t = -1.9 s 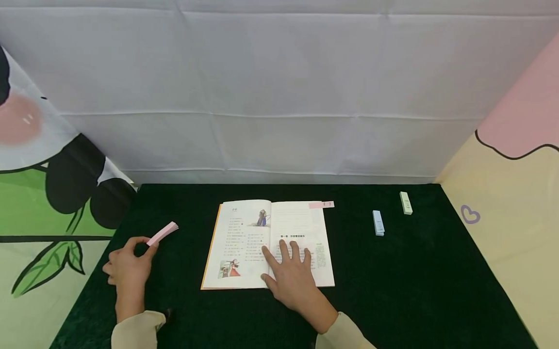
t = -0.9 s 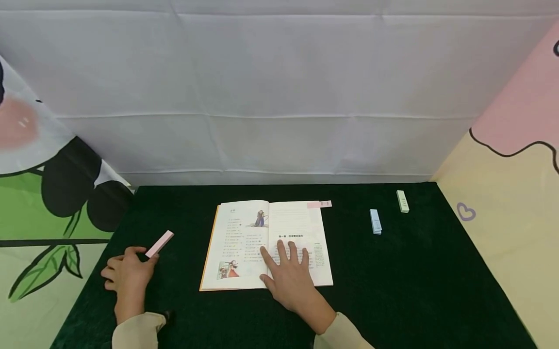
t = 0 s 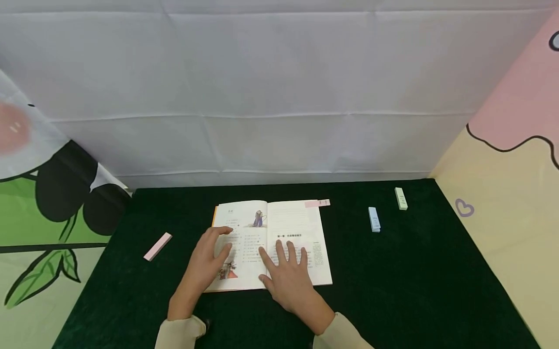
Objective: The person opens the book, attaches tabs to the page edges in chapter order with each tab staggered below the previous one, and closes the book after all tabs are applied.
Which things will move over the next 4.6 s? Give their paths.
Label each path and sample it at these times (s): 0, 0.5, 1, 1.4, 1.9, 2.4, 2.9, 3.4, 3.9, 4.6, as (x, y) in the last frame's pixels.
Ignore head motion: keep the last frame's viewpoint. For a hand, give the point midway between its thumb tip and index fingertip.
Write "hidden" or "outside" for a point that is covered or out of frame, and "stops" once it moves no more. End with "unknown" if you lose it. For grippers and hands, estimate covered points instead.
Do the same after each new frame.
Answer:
left hand: (224, 237) (246, 246) (252, 248) (261, 247) (272, 250) (272, 251) (272, 250) (272, 250) (272, 250) (266, 249)
right hand: (252, 263) (252, 263) (257, 260) (282, 249) (305, 244) (310, 245) (310, 243) (312, 244) (310, 243) (286, 238)

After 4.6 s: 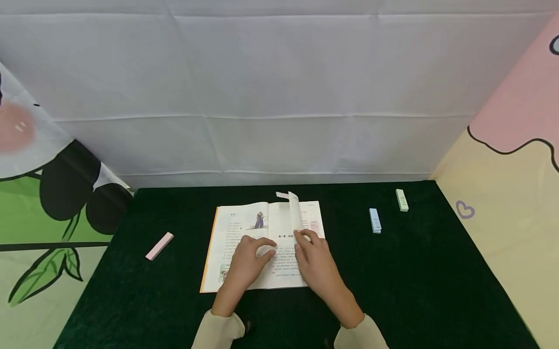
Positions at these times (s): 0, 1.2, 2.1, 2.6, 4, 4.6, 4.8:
left hand: (268, 249) (257, 249) (225, 241) (208, 249) (246, 244) (255, 247) (257, 249)
right hand: (287, 239) (264, 243) (264, 256) (253, 262) (257, 260) (292, 248) (298, 246)

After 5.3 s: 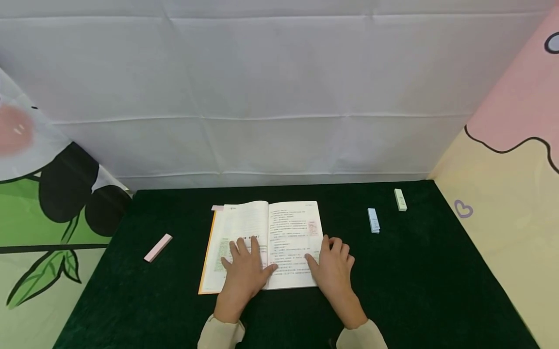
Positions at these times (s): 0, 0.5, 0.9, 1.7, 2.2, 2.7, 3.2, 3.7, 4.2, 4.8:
left hand: (258, 252) (258, 252) (258, 251) (252, 250) (256, 254) (254, 255) (240, 255) (217, 241) (208, 243) (219, 236)
right hand: (309, 245) (308, 244) (300, 240) (279, 242) (267, 247) (255, 252) (266, 250) (259, 260) (253, 265) unknown

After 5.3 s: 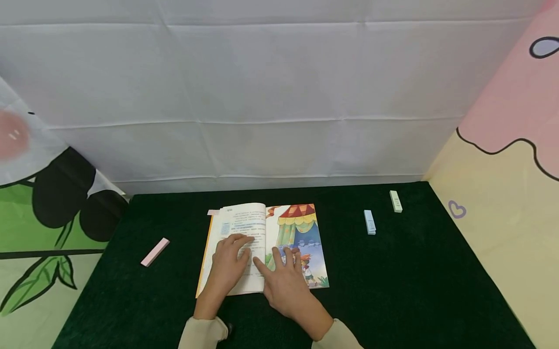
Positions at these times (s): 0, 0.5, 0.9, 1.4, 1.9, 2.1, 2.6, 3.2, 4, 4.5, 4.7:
left hand: (245, 243) (248, 244) (251, 245) (258, 252) (259, 252) (259, 252) (259, 252) (256, 249) (251, 249) (247, 249) (237, 244)
right hand: (250, 269) (252, 269) (267, 262) (291, 253) (305, 250) (304, 251) (304, 248) (285, 245) (261, 260) (258, 260) (269, 252)

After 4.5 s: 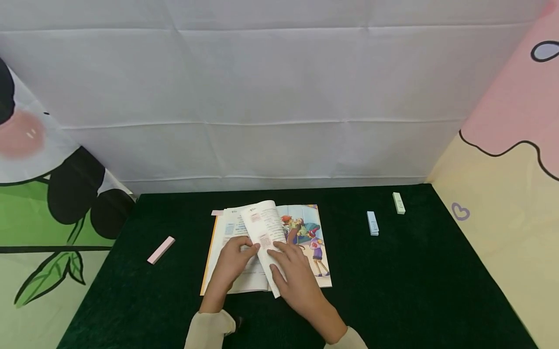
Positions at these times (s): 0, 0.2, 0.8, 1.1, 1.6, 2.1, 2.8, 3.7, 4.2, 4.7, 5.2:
left hand: (250, 247) (241, 242) (216, 236) (210, 237) (214, 238) (247, 238) (256, 241) (265, 247) stops
right hand: (261, 258) (272, 251) (259, 264) (254, 271) (255, 273) (255, 273) (253, 273) (290, 255) (307, 251) stops

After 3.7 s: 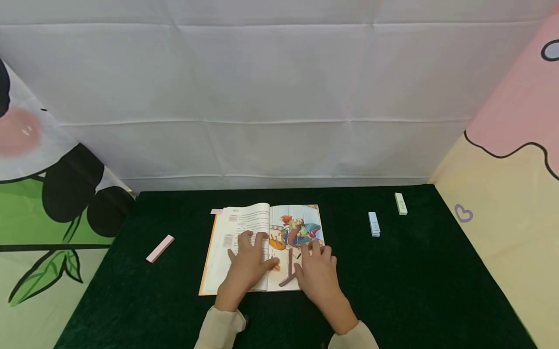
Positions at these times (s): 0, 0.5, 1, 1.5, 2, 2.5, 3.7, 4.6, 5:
left hand: (265, 248) (266, 249) (267, 249) (267, 249) (267, 250) (267, 250) (258, 238) (254, 245) (239, 240)
right hand: (290, 256) (307, 252) (306, 251) (304, 251) (301, 251) (298, 253) (265, 266) (254, 275) (268, 259)

